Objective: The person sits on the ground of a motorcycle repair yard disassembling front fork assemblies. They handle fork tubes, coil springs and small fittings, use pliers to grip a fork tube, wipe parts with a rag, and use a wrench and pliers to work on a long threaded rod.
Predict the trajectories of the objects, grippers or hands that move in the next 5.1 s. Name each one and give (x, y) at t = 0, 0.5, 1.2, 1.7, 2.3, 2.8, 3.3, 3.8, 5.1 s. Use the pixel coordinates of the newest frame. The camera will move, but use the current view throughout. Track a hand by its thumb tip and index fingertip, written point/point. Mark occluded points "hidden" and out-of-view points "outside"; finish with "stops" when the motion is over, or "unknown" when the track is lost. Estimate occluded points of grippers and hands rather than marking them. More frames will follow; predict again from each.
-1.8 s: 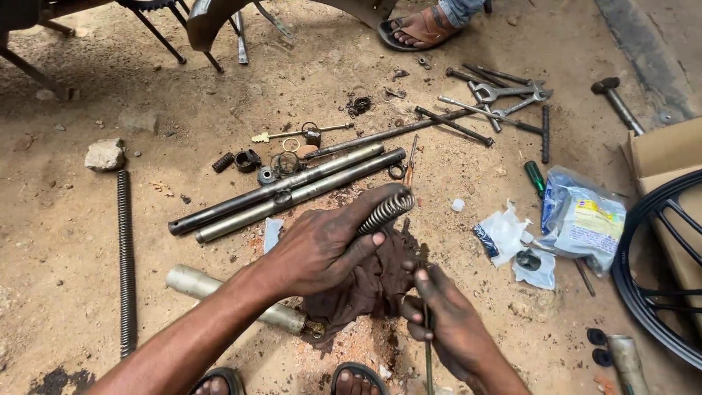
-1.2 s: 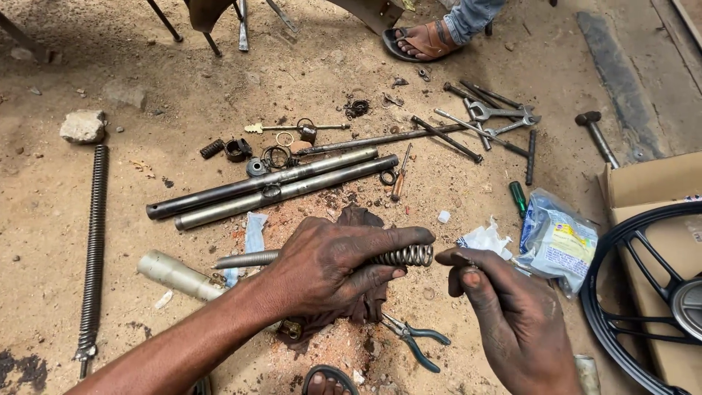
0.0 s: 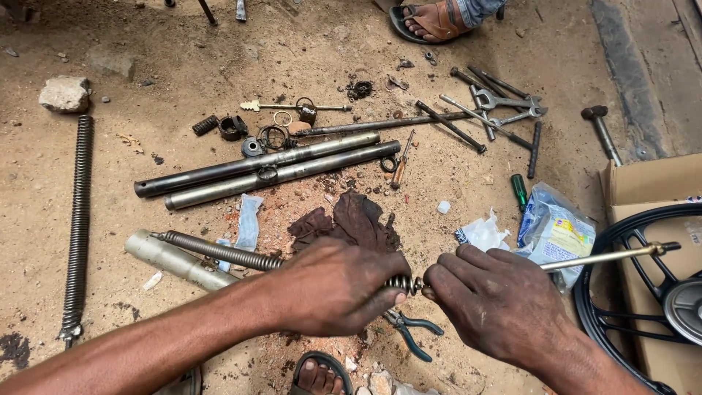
long steel coil spring: (283, 267) (296, 236) (280, 280) (262, 299) (344, 330) (255, 334) (252, 306) (252, 252) (231, 258)
long brass rod with notched flat end: (548, 267) (503, 292) (497, 300) (454, 297) (427, 313) (433, 308) (448, 300) (442, 279) (408, 269)
left hand: (399, 296)/(393, 277) (402, 294)/(377, 264) (394, 324)/(373, 300) (374, 334)/(363, 318) (356, 352)/(322, 351) (350, 346)/(340, 349) (375, 332)/(350, 318) (368, 260)/(349, 256) (348, 261)/(340, 255)
right hand: (434, 291)/(441, 276) (413, 276)/(433, 294) (413, 310)/(420, 308) (386, 311)/(400, 314) (363, 325)/(371, 324) (366, 323)/(374, 319) (375, 309)/(385, 307) (368, 266)/(372, 264) (358, 257)/(363, 261)

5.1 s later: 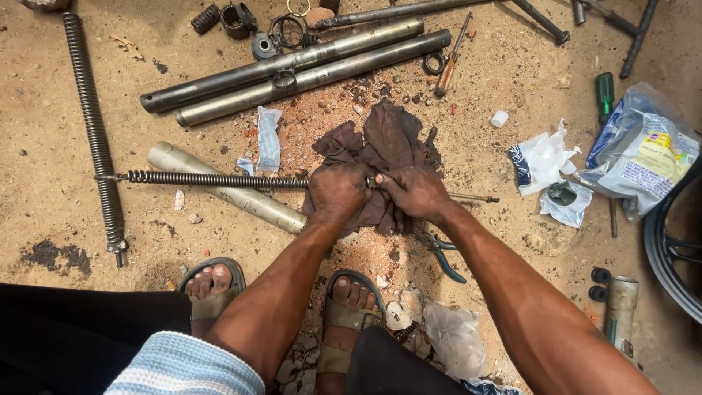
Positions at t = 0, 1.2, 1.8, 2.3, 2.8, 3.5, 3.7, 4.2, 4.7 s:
long steel coil spring: (244, 181) (245, 175) (239, 179) (239, 190) (239, 195) (245, 198) (245, 198) (237, 201) (260, 178)
long brass rod with notched flat end: (437, 194) (434, 165) (422, 105) (427, 129) (425, 141) (437, 173) (448, 174) (446, 198) (434, 210)
teal-handled needle-nose pliers: (439, 251) (461, 256) (371, 193) (377, 193) (377, 200) (381, 211) (380, 208) (382, 216) (382, 218)
left hand: (369, 184)/(360, 178) (357, 175)/(350, 180) (354, 170)/(342, 156) (359, 185)/(352, 170) (359, 192)/(349, 181) (362, 198)/(347, 192) (363, 193)/(351, 185) (365, 200)/(358, 189) (374, 206)/(365, 193)
right hand: (379, 180)/(385, 184) (456, 271)/(464, 266) (362, 209)/(361, 207) (371, 207)/(376, 210) (373, 211)/(379, 217) (378, 217)/(380, 206) (375, 217)/(378, 207) (381, 230)/(387, 232) (372, 242)/(377, 246)

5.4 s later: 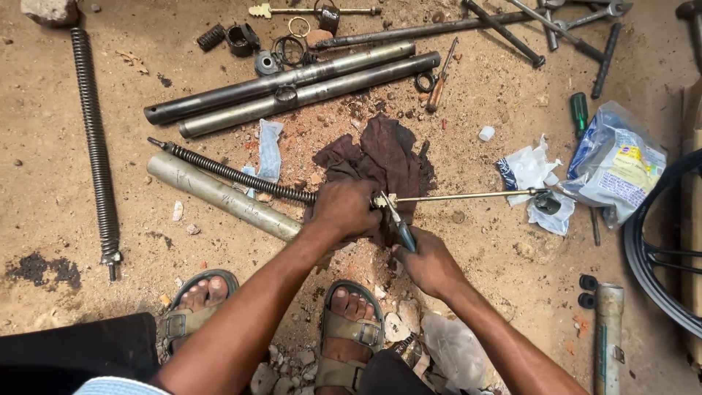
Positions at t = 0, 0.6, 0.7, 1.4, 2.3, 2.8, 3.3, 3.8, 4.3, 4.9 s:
long steel coil spring: (265, 187) (268, 184) (267, 185) (273, 182) (221, 59) (293, 60) outside (417, 105) (335, 85) outside
long brass rod with notched flat end: (461, 196) (457, 186) (445, 201) (457, 200) (609, 154) (690, 134) (627, 174) outside outside (517, 177)
teal-handled needle-nose pliers: (401, 228) (398, 218) (392, 226) (403, 225) (455, 180) (500, 177) (478, 184) (655, 144) (507, 148) (437, 159)
left hand: (372, 217)/(369, 199) (367, 195)/(368, 190) (367, 203)/(364, 200) (375, 214)/(376, 197) (404, 172)/(365, 135) (455, 135)/(423, 111) (470, 91)/(434, 82) (597, 124)/(521, 119) (477, 120)/(454, 97) (440, 58)/(423, 58)
right hand: (398, 252)/(401, 251) (388, 232)/(397, 239) (379, 243)/(384, 247) (397, 254)/(397, 253) (429, 218)/(428, 166) (490, 222)/(498, 207) (450, 231)/(456, 229) (628, 175)/(656, 171) (480, 187)/(487, 180) (398, 195)/(404, 186)

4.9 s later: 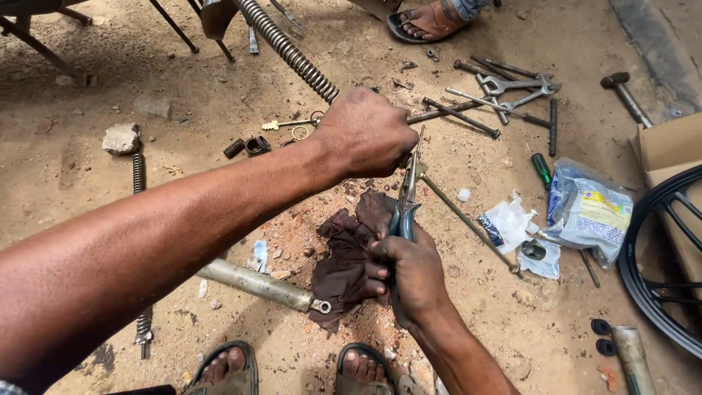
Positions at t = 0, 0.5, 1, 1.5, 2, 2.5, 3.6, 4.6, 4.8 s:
long steel coil spring: (305, 71) (263, 114) (267, 172) (277, 183) (279, 181) (271, 184) (284, 180) (280, 206) (277, 208)
long brass rod with notched flat end: (465, 219) (470, 224) (466, 167) (517, 217) (538, 217) (525, 253) (538, 111) (452, 12) (467, 12)
teal-handled needle-nose pliers: (404, 214) (401, 230) (385, 217) (418, 189) (421, 164) (419, 185) (427, 188) (618, 150) (477, 166)
left hand: (391, 145)/(380, 147) (382, 168)/(378, 171) (361, 165)/(340, 171) (366, 207)/(350, 192) (385, 214)/(365, 199) (373, 212)/(366, 194) (394, 157)/(390, 155) (355, 110)/(387, 94) (348, 113)/(373, 93)
right hand: (378, 245)/(383, 238) (383, 252)/(390, 224) (375, 241)/(376, 245) (401, 205)/(399, 181) (391, 181)/(396, 145) (399, 183)/(429, 171) (404, 210)/(423, 223) (514, 153)/(525, 134) (430, 191)/(453, 182)

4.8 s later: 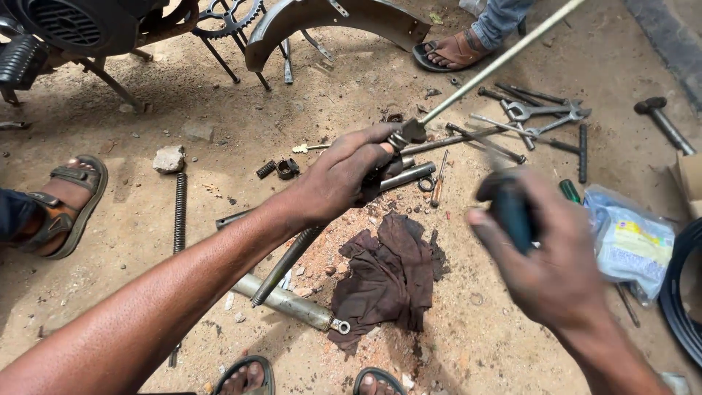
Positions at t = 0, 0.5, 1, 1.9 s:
long steel coil spring: (311, 233) (313, 231) (335, 223) (306, 219)
long brass rod with notched flat end: (499, 60) (505, 77) (481, 58) (497, 133)
teal-handled needle-nose pliers: (508, 203) (433, 196) (455, 187) (422, 209)
left hand: (383, 148)/(406, 130) (384, 154)/(415, 141) (377, 153)/(411, 158) (384, 209)/(362, 208)
right hand: (460, 225)/(483, 217) (445, 207)/(462, 190) (447, 208)/(435, 205) (412, 234)/(429, 225)

